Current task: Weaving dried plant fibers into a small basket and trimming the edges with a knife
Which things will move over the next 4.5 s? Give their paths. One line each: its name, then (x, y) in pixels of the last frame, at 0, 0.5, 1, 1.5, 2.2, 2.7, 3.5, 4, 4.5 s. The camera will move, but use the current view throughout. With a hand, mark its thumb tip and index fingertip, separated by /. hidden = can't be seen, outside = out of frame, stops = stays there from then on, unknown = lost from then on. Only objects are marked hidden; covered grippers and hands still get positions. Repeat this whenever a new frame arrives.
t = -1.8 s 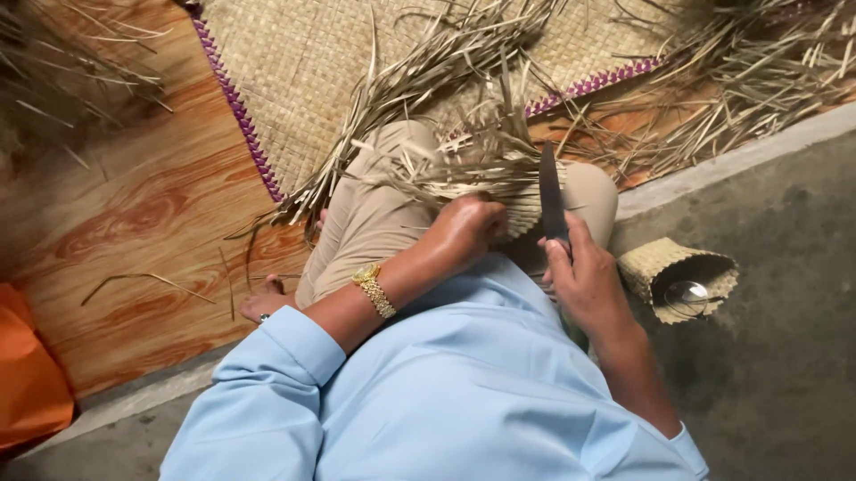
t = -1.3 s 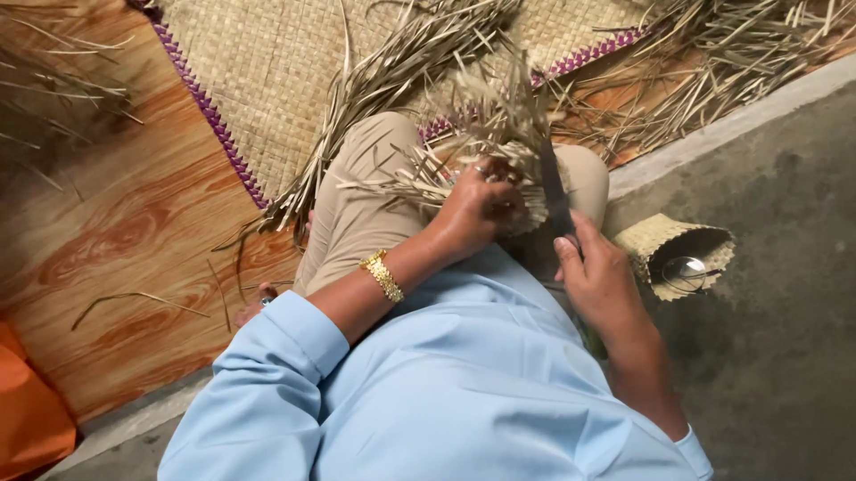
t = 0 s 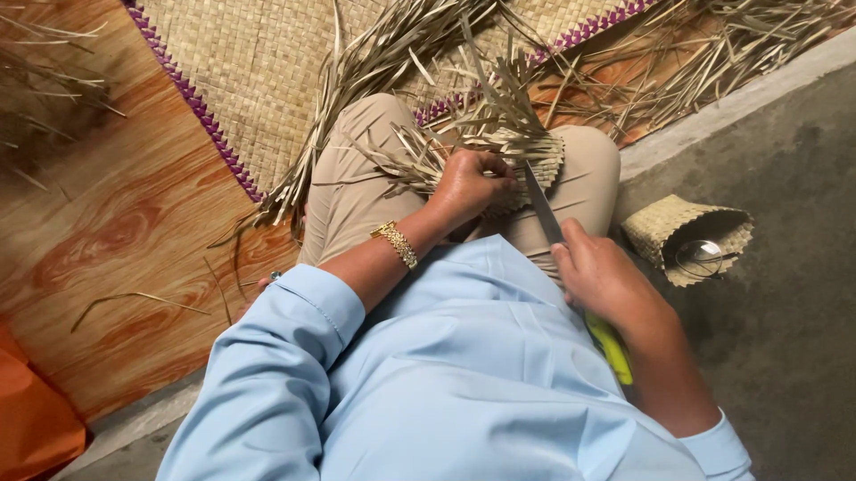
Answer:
knife with yellow-green handle: (556, 235) (549, 206) (543, 210) (536, 212) (537, 207) (565, 215) (551, 212) (554, 204) (555, 196)
left hand: (517, 184)/(514, 177) (514, 184)/(513, 178) (518, 184)/(515, 175) (511, 185)/(512, 177) (497, 174)/(495, 169) (505, 188)/(505, 180) (504, 186)/(498, 182) (517, 179)/(511, 179) (521, 181)/(516, 177)
right hand: (556, 251)/(563, 257) (548, 219)/(556, 222) (545, 221)/(555, 223) (538, 224)/(548, 224) (538, 216)/(547, 217) (551, 225)/(561, 231) (553, 220)/(563, 224) (555, 215)/(569, 222) (556, 205)/(567, 213)

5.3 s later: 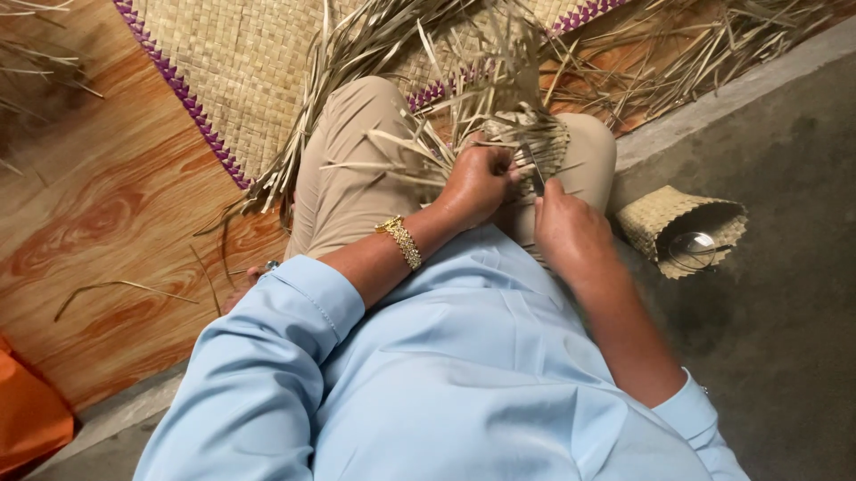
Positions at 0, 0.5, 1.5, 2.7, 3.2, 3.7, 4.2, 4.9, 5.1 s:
knife with yellow-green handle: (539, 187) (568, 178) (601, 158) (603, 166) (597, 172) (587, 172) stops
unfinished woven basket with loose ends: (515, 147) (507, 151) (542, 134) (535, 147) (530, 146) (521, 148) (518, 146) (522, 151) (520, 144)
long bundle of dried fibers: (341, 56) (341, 56) (341, 56) (341, 56) (361, 23) (358, 19) (225, 21) (236, 4) (236, 4)
left hand: (518, 175)/(514, 176) (484, 143)/(483, 142) (576, 198)/(562, 192) (299, 168)/(276, 122) (285, 173)/(277, 158) (290, 170)/(290, 164) (241, 178)/(225, 164) (375, 30)/(371, 38) (431, 28)/(421, 11)
right hand: (539, 201)/(549, 205) (549, 179)/(560, 174) (580, 167)/(602, 159) (566, 177)/(594, 168) (567, 179)/(592, 172) (558, 177)/(581, 172) (554, 175)/(578, 170) (561, 187)/(578, 180) (563, 181)/(575, 175)

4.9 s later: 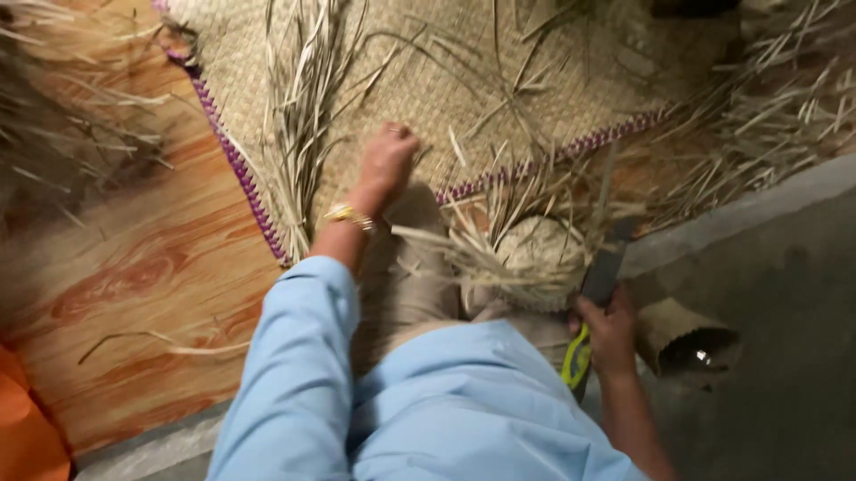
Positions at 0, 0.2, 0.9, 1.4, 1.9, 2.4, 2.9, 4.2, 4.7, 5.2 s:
knife with yellow-green handle: (597, 294) (596, 289) (590, 282) (590, 285) (589, 280) (587, 280) (585, 279) (588, 268) (587, 279) (587, 275)
unfinished woven basket with loose ends: (539, 261) (537, 255) (533, 252) (534, 253) (528, 251) (527, 252) (522, 254) (524, 247) (400, 132) (400, 132)
handful of loose fiber strips: hidden hidden (496, 105) (482, 83) (463, 120) (506, 129) (515, 124) (630, 133) outside (291, 93)
left hand: (417, 145)/(413, 152) (463, 140)/(456, 126) (492, 89)/(507, 83) (497, 75)/(499, 74) (497, 113)/(496, 100) (537, 123)/(560, 103) (563, 121)/(555, 127) (603, 152)/(596, 153) outside/(396, 1) (287, 126)/(279, 134)
right hand: (574, 298)/(589, 293) (576, 294)/(586, 289) (573, 292)/(582, 284) (573, 289)/(580, 280) (570, 288)/(581, 281) (568, 288)/(578, 282) (564, 288)/(577, 282) (569, 274)/(580, 275) (565, 284)/(578, 283) (567, 283)/(573, 284)

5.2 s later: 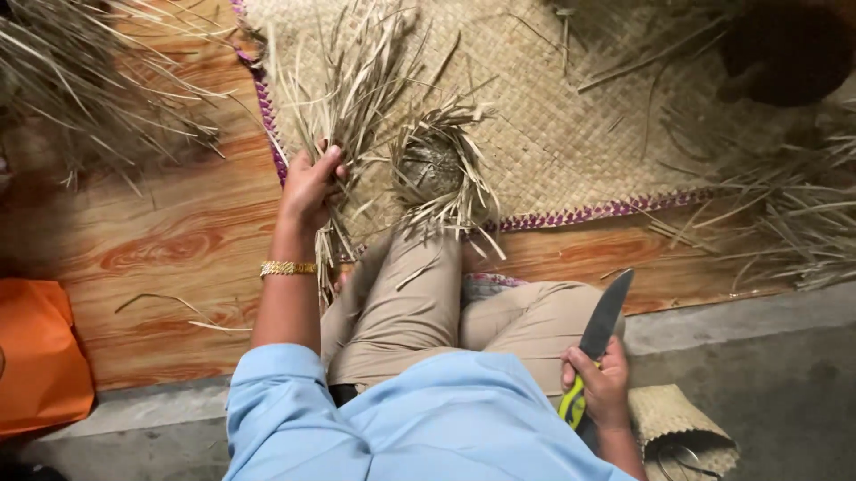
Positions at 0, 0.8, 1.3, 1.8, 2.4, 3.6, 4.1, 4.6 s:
knife with yellow-green handle: (593, 347) (595, 352) (597, 351) (746, 297) (816, 238) (638, 423) (645, 416) (690, 418)
unfinished woven basket with loose ends: (436, 167) (436, 167) (436, 167) (436, 167) (436, 167) (436, 167) (546, 254) (611, 395)
handful of loose fiber strips: (350, 114) (262, 209) (254, 215) stops
pile of fiber offcuts: (802, 214) (802, 214) (802, 214) (802, 214) outside (838, 290) stops
left hand: (339, 148)/(331, 152) (289, 251)/(231, 228) (449, 166)/(454, 177) (505, 211)/(516, 185) (501, 204)/(523, 181) (473, 258)/(487, 200) (489, 268)/(508, 266) (513, 391)/(506, 405)
right hand: (571, 350)/(577, 351) (574, 350)/(579, 351) (583, 346)/(586, 348) (709, 303)/(736, 290) (803, 272)/(818, 254) (600, 436)/(607, 412) (602, 408)/(606, 406) (637, 390)/(646, 401)

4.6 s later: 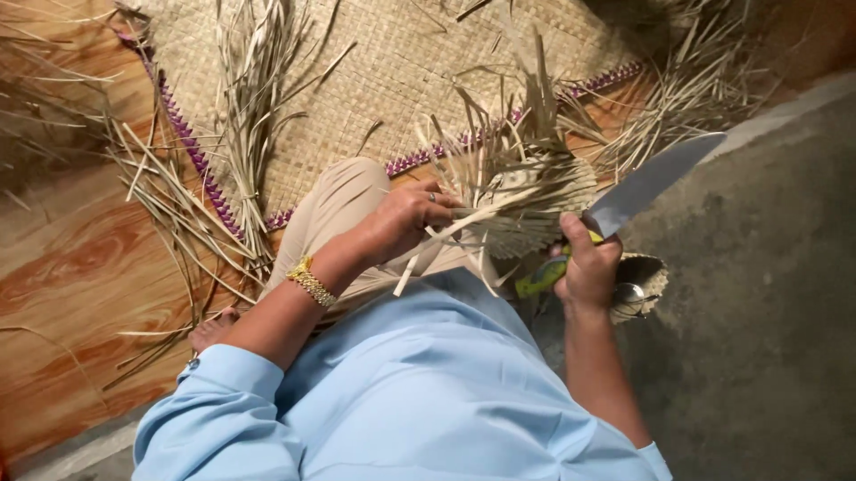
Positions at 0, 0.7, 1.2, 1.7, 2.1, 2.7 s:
knife with yellow-green handle: (609, 216) (600, 224) (581, 231) (573, 226) stops
unfinished woven basket with loose ends: (535, 200) (533, 198) (518, 197) (510, 192) (507, 200) (506, 200)
left hand: (452, 222)/(448, 233) (462, 274)/(481, 260) (487, 244)/(507, 244) (498, 225)/(497, 223) (486, 215)/(490, 212) (486, 204)/(482, 207)
right hand: (562, 213)/(573, 221) (540, 230)/(552, 237) (511, 237)/(526, 233) (503, 234)/(516, 232) (508, 244)/(521, 241) (506, 244)/(522, 243)

